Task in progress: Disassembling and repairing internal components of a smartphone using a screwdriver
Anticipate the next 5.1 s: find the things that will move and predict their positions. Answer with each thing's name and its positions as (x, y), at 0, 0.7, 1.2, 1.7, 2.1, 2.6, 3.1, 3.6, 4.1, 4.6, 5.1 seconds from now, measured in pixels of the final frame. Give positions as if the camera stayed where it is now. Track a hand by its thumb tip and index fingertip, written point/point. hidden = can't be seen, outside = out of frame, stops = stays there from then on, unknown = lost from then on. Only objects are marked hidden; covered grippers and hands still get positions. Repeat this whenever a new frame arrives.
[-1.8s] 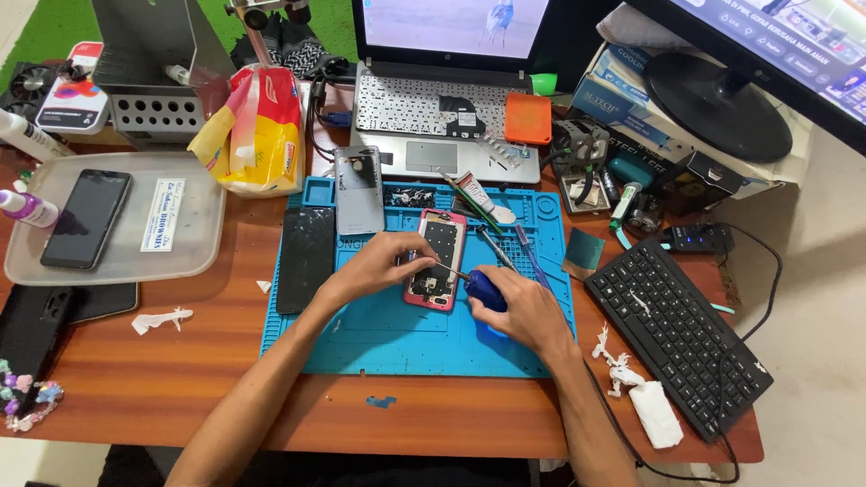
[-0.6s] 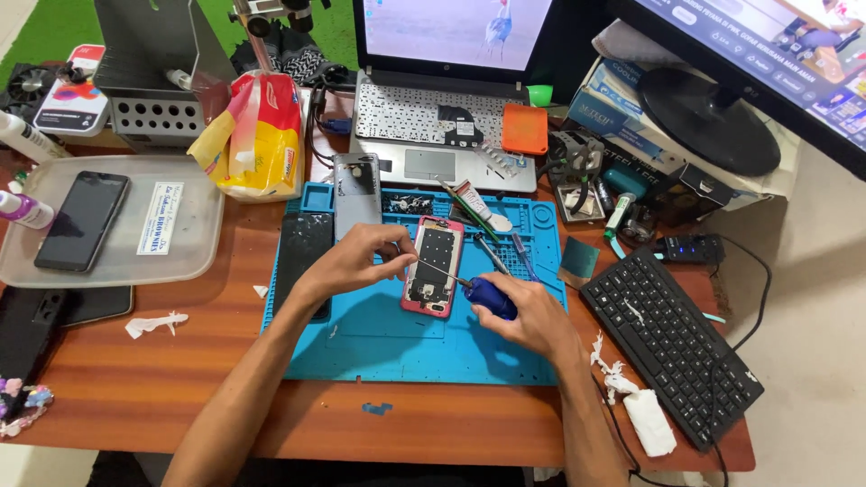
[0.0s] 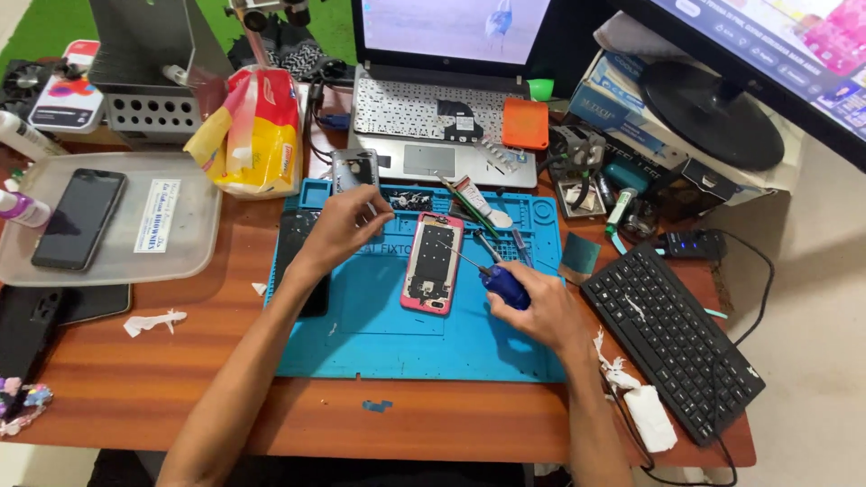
blue-handled electric screwdriver tool: (505, 285) (507, 284) (506, 282) (501, 284) (531, 250) (505, 255) (498, 261) (493, 264) stops
gray phone back cover: (356, 188) (356, 188) (356, 188) (364, 190) (390, 231) (394, 237) (386, 229) (391, 230) (388, 230) (378, 234) (382, 239)
left hand: (391, 214)/(389, 211) (408, 197)/(400, 197) (386, 166)/(365, 187) (369, 186)/(340, 134) (399, 222)/(397, 217) (398, 230)/(400, 219) (362, 202)/(391, 202) (365, 204)/(408, 197) (370, 195)/(414, 210) (370, 195)/(415, 225) (381, 198)/(418, 235)
right hand: (489, 294)/(496, 269) (489, 292)/(499, 266) (489, 292)/(500, 267) (485, 292)/(494, 267) (516, 258)/(533, 237) (491, 265)/(505, 237) (481, 266)/(494, 241) (478, 270)/(490, 244) (479, 268)/(491, 246) (474, 275)/(484, 258) (475, 272)/(486, 257)

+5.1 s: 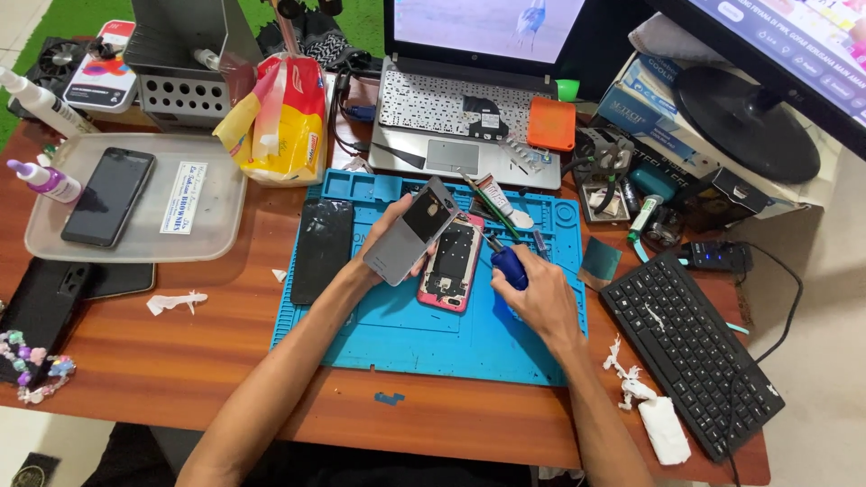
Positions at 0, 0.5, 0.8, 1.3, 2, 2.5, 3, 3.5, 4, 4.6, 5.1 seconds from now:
left hand: (405, 191)/(440, 230) (403, 189)/(439, 226) (403, 190)/(438, 230) (392, 186)/(435, 212) stops

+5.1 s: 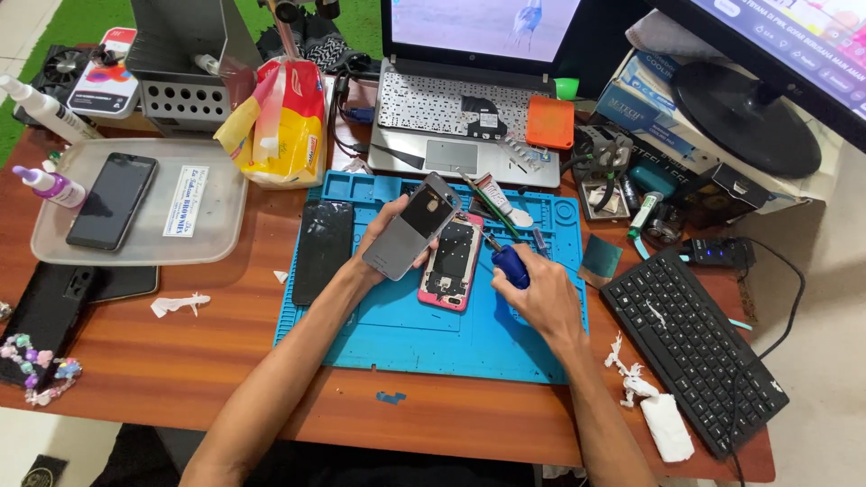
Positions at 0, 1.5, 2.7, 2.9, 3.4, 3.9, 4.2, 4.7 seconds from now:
blue-handled electric screwdriver tool: (510, 265) (508, 264) (500, 267) (500, 269) (495, 272) stops
gray phone back cover: (411, 227) (411, 210) (394, 192) stops
left hand: (403, 201)/(430, 217) (388, 182)/(435, 201) (422, 213)/(425, 190) stops
right hand: (496, 271)/(505, 257) (492, 268)/(507, 247) (485, 273)/(497, 254) (483, 275)/(496, 258) (480, 278)/(491, 266) stops

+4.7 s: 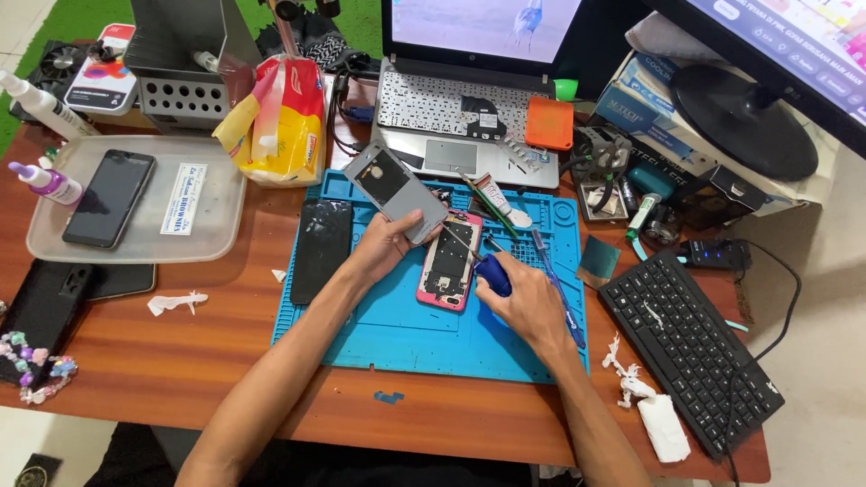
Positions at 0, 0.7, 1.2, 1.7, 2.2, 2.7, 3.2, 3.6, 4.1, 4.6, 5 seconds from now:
left hand: (423, 209)/(428, 193) (422, 209)/(426, 192) (417, 205)/(431, 194) (424, 211)/(416, 217) (429, 218)/(432, 197) (428, 218)/(434, 204) stops

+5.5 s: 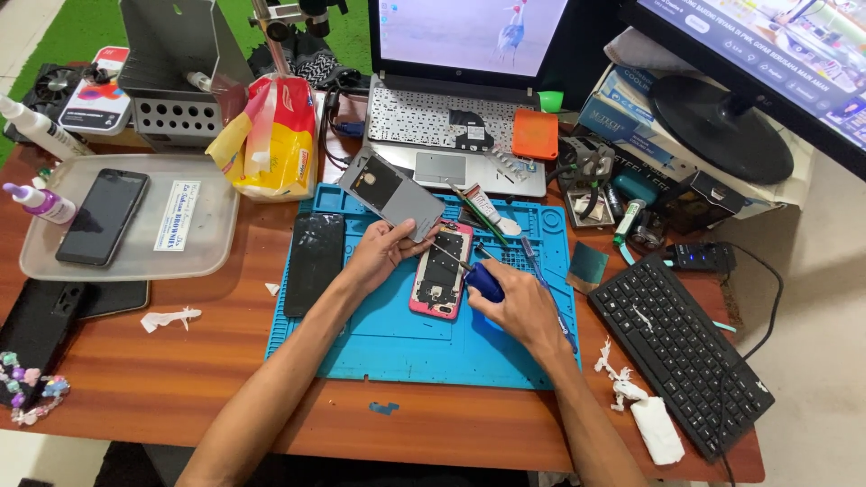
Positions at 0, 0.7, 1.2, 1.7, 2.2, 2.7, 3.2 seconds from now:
left hand: (415, 224)/(426, 214) (415, 223)/(424, 209) (403, 218)/(411, 206) (420, 229)/(389, 237) (408, 220)/(417, 216) (410, 221)/(421, 215) (410, 221)/(413, 220)

